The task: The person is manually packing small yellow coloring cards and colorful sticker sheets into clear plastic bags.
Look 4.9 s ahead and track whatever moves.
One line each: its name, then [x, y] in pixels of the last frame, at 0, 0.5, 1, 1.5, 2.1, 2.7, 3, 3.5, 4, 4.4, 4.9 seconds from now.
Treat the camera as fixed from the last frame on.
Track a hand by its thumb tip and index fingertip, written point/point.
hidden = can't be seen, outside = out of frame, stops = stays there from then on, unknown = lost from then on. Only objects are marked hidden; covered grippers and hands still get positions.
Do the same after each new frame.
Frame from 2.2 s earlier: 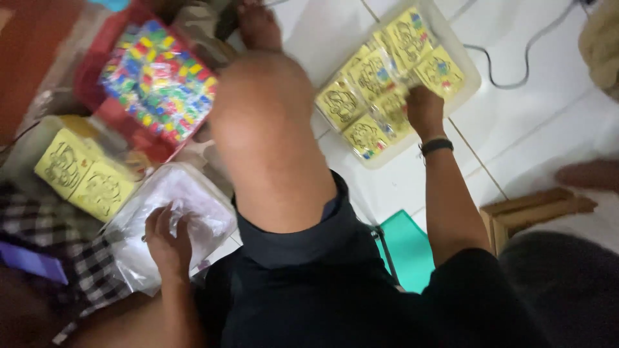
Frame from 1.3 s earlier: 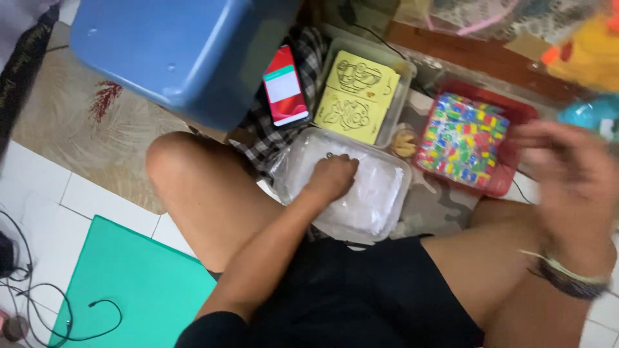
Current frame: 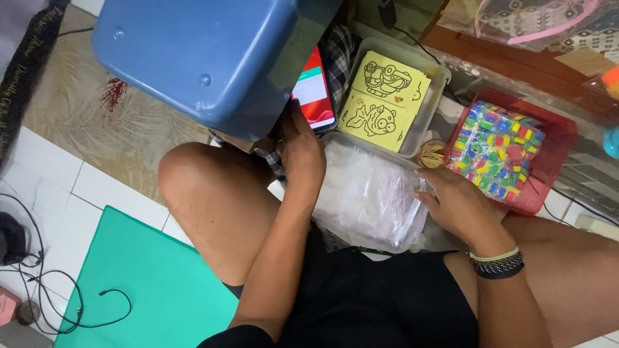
clear plastic bag: hidden hidden hidden [385, 190] [400, 180] [409, 171] [410, 160] [410, 153] [418, 137] stops
left hand: [323, 146]/[295, 105] [337, 140]/[291, 102] [380, 203]/[391, 177] [383, 191]/[382, 186] [401, 182]/[381, 189] [397, 183]/[393, 149] [373, 150]/[356, 129] [382, 126]/[354, 79] [404, 151]/[410, 135] [407, 153]/[406, 142] [403, 157]/[404, 144]
right hand: [421, 194]/[420, 171] [422, 193]/[421, 171] [424, 193]/[420, 174] [425, 189]/[418, 169] [416, 175]/[417, 163] [438, 160]/[443, 138] [446, 159]/[444, 146] [443, 159]/[441, 147] [438, 131]/[436, 121] [428, 137]/[433, 123] [410, 153]/[420, 124]

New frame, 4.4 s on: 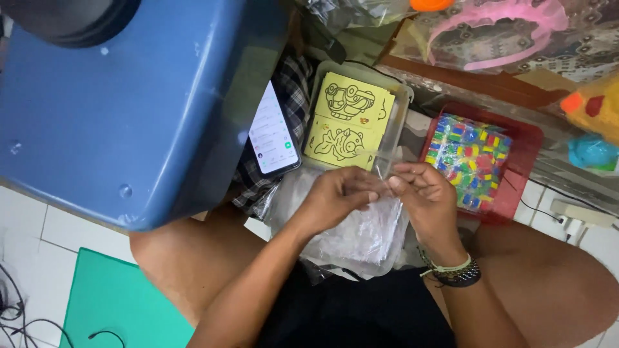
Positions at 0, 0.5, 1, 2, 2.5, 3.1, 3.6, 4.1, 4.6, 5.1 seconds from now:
yellow fish coloring card: [340, 144] [340, 144] [340, 144] [340, 144] [335, 144] [483, 131] [435, 164] [429, 181] [381, 206] [372, 206]
clear plastic bag: [383, 177] [381, 181] [388, 180] [388, 199] [384, 185] [378, 175] [396, 200] [378, 203] [377, 202] [373, 201]
left hand: [374, 194]/[374, 180] [371, 199]/[371, 184] [371, 212]/[367, 202] [372, 221]/[363, 217] [367, 210]/[360, 204] [365, 199]/[365, 184] [380, 213]/[382, 200] [373, 216]/[376, 205] [372, 212]/[374, 196] [370, 202]/[370, 186]
right hand: [393, 179]/[398, 163] [377, 197]/[384, 167] [367, 168]/[372, 143] [358, 164]/[350, 119] [348, 151]/[346, 134] [535, 124]/[548, 121] [486, 150]/[498, 151] [464, 158]/[470, 153] [391, 189]/[396, 180] [401, 187]/[398, 177]

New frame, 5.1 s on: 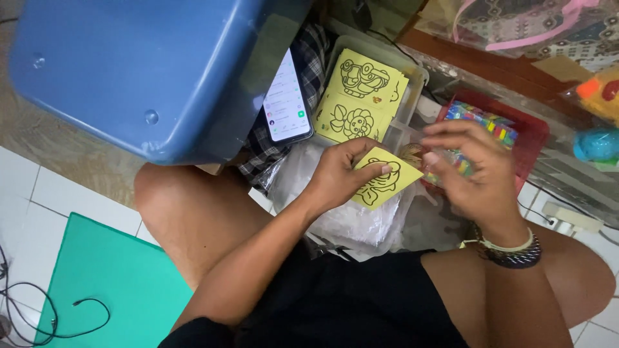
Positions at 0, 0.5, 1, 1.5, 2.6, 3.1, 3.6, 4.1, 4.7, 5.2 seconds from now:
yellow fish coloring card: [385, 178] [372, 183] [378, 162] [365, 143] [382, 160] [390, 169] [393, 167] [392, 166] [385, 167] [384, 167]
clear plastic bag: [389, 170] [380, 172] [385, 149] [370, 131] [390, 147] [399, 159] [400, 158] [399, 158] [391, 158] [391, 156]
colorful sticker strip: hidden hidden hidden hidden [472, 146] [443, 149] [467, 136] [442, 158] [422, 153] [430, 157]
left hand: [386, 171]/[387, 155] [383, 167]/[384, 149] [372, 166]/[374, 150] [367, 147]/[359, 143] [375, 165]/[373, 157] [383, 172]/[383, 162] [384, 171]/[384, 159] [384, 171]/[384, 159] [380, 170]/[380, 157] [377, 171]/[377, 159]
right hand: [422, 153]/[420, 144] [395, 173]/[398, 161] [457, 130]/[460, 115] [463, 156]/[464, 137] [487, 145]/[495, 138] [454, 150]/[448, 137] [488, 129]/[496, 124] [440, 159]/[443, 150] [440, 166]/[436, 158] [446, 159]/[448, 154]

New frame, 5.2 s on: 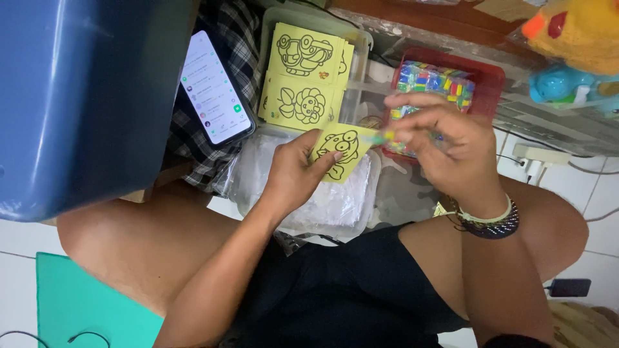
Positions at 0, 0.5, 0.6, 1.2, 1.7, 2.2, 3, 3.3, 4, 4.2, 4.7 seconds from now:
yellow fish coloring card: [342, 151] [347, 154] [346, 155] [351, 157] [346, 164] [342, 155] [347, 143] [349, 144] [335, 153] stops
clear plastic bag: [347, 139] [353, 143] [352, 143] [357, 146] [351, 153] [347, 144] [351, 133] [353, 134] [337, 139] [336, 140] [333, 153]
colorful sticker strip: [382, 137] [383, 134] [373, 141] [383, 130] [353, 150] [353, 141] [334, 149] [327, 151] [316, 170] stops
left hand: [334, 157]/[334, 144] [337, 160]/[338, 149] [337, 160]/[339, 148] [341, 163]/[343, 156] [344, 161]/[342, 155] [343, 154]/[341, 144] [333, 144]/[332, 125] [333, 147]/[323, 137] [322, 138]/[324, 114] [324, 139]/[327, 117] [313, 137]/[314, 125]
right hand: [399, 137]/[400, 132] [396, 134]/[389, 125] [385, 143]/[379, 138] [399, 120]/[393, 117] [364, 141]/[360, 137] [373, 142]/[371, 139] [378, 127]/[370, 129] [384, 113]/[377, 126] [356, 138]/[351, 119] [358, 137]/[355, 113] [358, 138]/[355, 124]

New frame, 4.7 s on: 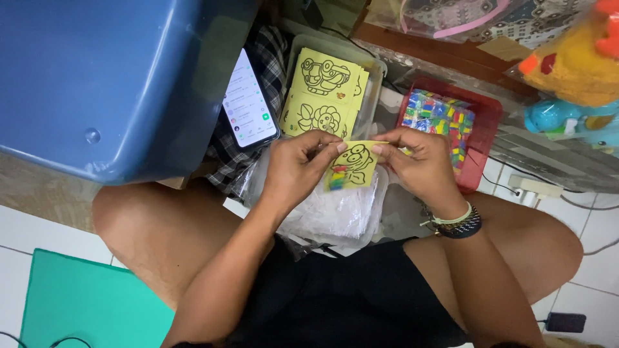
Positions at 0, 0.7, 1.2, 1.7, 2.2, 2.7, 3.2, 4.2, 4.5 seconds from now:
yellow fish coloring card: [352, 165] [391, 185] [554, 199] [545, 306] [464, 253] [473, 254] hidden hidden hidden
clear plastic bag: [352, 163] [391, 185] [552, 202] [544, 306] [464, 253] [473, 254] hidden hidden hidden
colorful sticker strip: [338, 178] [377, 196] [525, 214] [530, 304] [452, 258] hidden hidden hidden hidden
left hand: [335, 148]/[336, 138] [339, 152]/[337, 143] [345, 196]/[342, 187] [333, 214]/[337, 190] [320, 210]/[332, 198] [332, 181]/[330, 174] [332, 185]/[323, 180] [298, 169]/[297, 170] [287, 174]/[289, 169]
right hand: [374, 152]/[372, 140] [395, 183]/[393, 171] [571, 171]/[577, 176] [556, 313]/[562, 312] [470, 256]/[474, 254] [458, 264]/[476, 262] [606, 256]/outside [357, 190]/[351, 183] [356, 196]/[350, 187]

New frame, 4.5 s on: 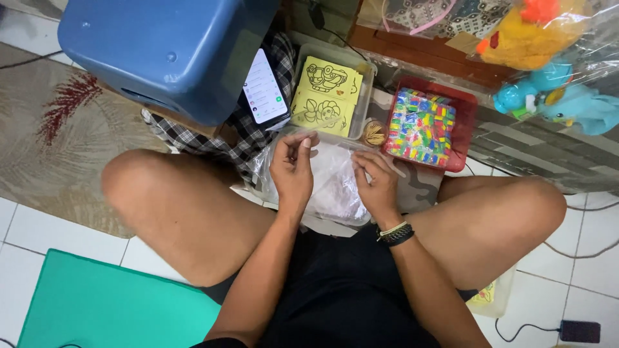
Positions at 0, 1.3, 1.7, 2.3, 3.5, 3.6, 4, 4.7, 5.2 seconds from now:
clear plastic bag: [337, 158] [360, 176] [352, 169] [351, 171] [353, 166] [351, 168] [352, 169] [341, 157] [363, 157]
left hand: [306, 139]/[307, 137] [358, 172]/[354, 155] [346, 159]/[328, 134] [348, 166]/[342, 153] [344, 160]/[341, 151] [346, 161]/[342, 152] [346, 163]/[345, 151] [345, 164]/[343, 157] [340, 159]/[337, 151]
right hand: [358, 164]/[353, 156] [386, 168]/[363, 148] [359, 165]/[359, 162] [348, 171]/[355, 157] [359, 164]/[369, 146] [351, 171]/[357, 155] [350, 173]/[357, 163] [320, 145]/[316, 128] [272, 138]/[268, 119]

